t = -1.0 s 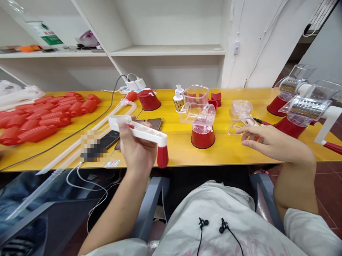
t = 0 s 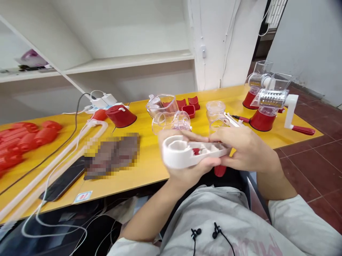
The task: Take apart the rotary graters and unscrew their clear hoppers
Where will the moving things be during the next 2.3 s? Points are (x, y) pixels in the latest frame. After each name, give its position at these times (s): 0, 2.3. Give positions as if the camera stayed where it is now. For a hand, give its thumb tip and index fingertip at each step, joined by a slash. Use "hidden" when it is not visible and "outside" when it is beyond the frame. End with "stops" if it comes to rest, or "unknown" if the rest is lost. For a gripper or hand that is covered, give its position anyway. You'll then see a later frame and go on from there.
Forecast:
white crank handle with red grip: (197, 152) (232, 120)
white crank handle with red grip: (233, 122) (225, 120)
black and red hand tool: (242, 119) (239, 103)
left hand: (219, 157)/(179, 139) (245, 137)/(240, 121)
right hand: (208, 156)/(205, 149) (240, 112)/(239, 110)

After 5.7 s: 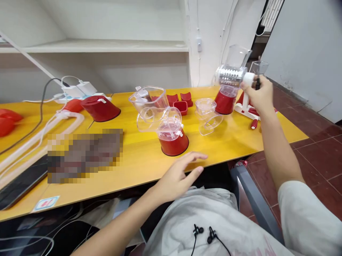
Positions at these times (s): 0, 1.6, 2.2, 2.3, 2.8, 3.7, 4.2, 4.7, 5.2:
black and red hand tool: (258, 84) (235, 117) (241, 122) stops
clear plastic hopper: (158, 114) (162, 112) (164, 113) stops
clear plastic hopper: (232, 69) (209, 75) stops
red suction base: (225, 102) (209, 96) stops
steel grater drum: (231, 75) (208, 79) stops
white crank handle with red grip: (247, 92) (223, 93) stops
left hand: (202, 167)/(207, 161) (184, 145)/(170, 129) (177, 147)/(175, 127) (178, 140)/(174, 126) (181, 143)/(173, 125) (181, 142)/(174, 124) (181, 143)/(172, 121) (183, 149)/(173, 121) (182, 144)/(174, 122)
right hand: (239, 82)/(246, 84) (236, 121)/(239, 118) (212, 120)/(205, 114) (200, 123)/(192, 116) (181, 130)/(178, 110) (173, 135)/(173, 111) stops

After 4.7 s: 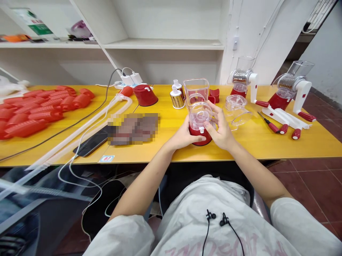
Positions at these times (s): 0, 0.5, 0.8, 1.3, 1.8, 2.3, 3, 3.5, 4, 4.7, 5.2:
clear plastic hopper: (198, 104) (198, 103) (198, 104) (197, 104) (196, 105) (193, 107) (197, 106) (270, 78) (329, 91) (266, 114) (262, 114)
red suction base: (201, 135) (201, 135) (201, 136) (199, 137) (199, 138) (198, 139) (201, 140) (189, 125) (192, 125) (143, 102) (151, 82)
left hand: (207, 139)/(200, 113) (207, 134)/(201, 113) (207, 138)/(199, 114) (207, 132)/(200, 113) (210, 132)/(201, 117) (210, 132)/(201, 119) (213, 137)/(204, 120) (198, 126)/(187, 113) (197, 126)/(188, 112) (160, 112)/(159, 92) (161, 83)/(144, 73)
right hand: (203, 124)/(205, 101) (203, 124)/(205, 102) (203, 124)/(205, 101) (203, 124)/(205, 102) (203, 124)/(206, 101) (197, 129)/(208, 102) (196, 123)/(211, 102) (272, 111)/(292, 58) (275, 111)/(278, 95) (257, 100)/(265, 105) unknown

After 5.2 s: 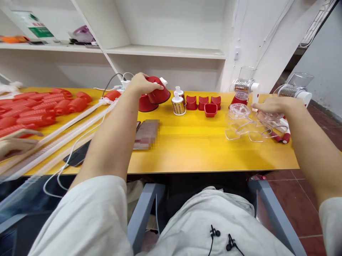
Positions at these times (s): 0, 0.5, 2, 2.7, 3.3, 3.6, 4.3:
red suction base: (157, 90) (167, 97) stops
red suction base: (146, 104) (146, 104) (150, 98) (147, 96) stops
clear plastic hopper: (244, 82) (244, 82) (244, 82) (244, 81) (239, 28) (177, 15) (183, 112)
red suction base: (239, 102) (239, 102) (239, 102) (239, 101) (230, 72) (185, 94) (190, 145)
steel grater drum: (243, 86) (243, 86) (243, 86) (243, 86) (239, 32) (177, 21) (182, 120)
white crank handle with red grip: (255, 96) (255, 96) (255, 96) (256, 97) (264, 60) (232, 69) (211, 141)
left hand: (164, 89)/(147, 79) (181, 90)/(162, 87) (163, 94)/(143, 78) (215, 107)/(211, 97) (212, 87)/(194, 53) (180, 62)/(158, 32) (180, 130)/(177, 122)

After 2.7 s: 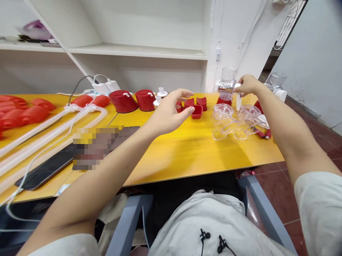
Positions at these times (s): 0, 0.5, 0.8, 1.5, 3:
clear plastic hopper: (227, 82) (215, 29) (143, 13) (164, 117) (164, 118)
red suction base: (224, 102) (210, 74) (161, 98) (175, 151) (177, 149)
steel grater drum: (226, 86) (215, 34) (142, 19) (164, 124) (111, 119)
white crank handle with red grip: (238, 97) (237, 63) (203, 74) (195, 143) (205, 149)
left hand: (198, 109)/(193, 99) (193, 89)/(171, 53) (148, 64)/(122, 30) (162, 136)/(159, 128) (97, 107)/(108, 122)
right hand: (232, 93)/(235, 90) (229, 43)/(234, 37) (187, 49)/(193, 36) (183, 138)/(188, 138) (212, 148)/(199, 143)

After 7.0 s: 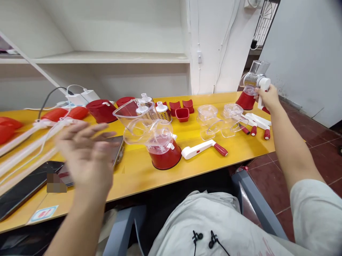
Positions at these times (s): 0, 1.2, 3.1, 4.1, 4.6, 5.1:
clear plastic hopper: (254, 78) (127, 129) (124, 135) stops
red suction base: (246, 100) (146, 173) (153, 166) stops
steel grater drum: (252, 81) (127, 138) (57, 137) hidden hidden (134, 126)
white crank handle with red grip: (262, 95) (172, 147) (186, 161) (187, 159) (186, 159) hidden
right hand: (250, 90)/(257, 89) (142, 168)/(158, 145) (180, 155)/(178, 156) stops

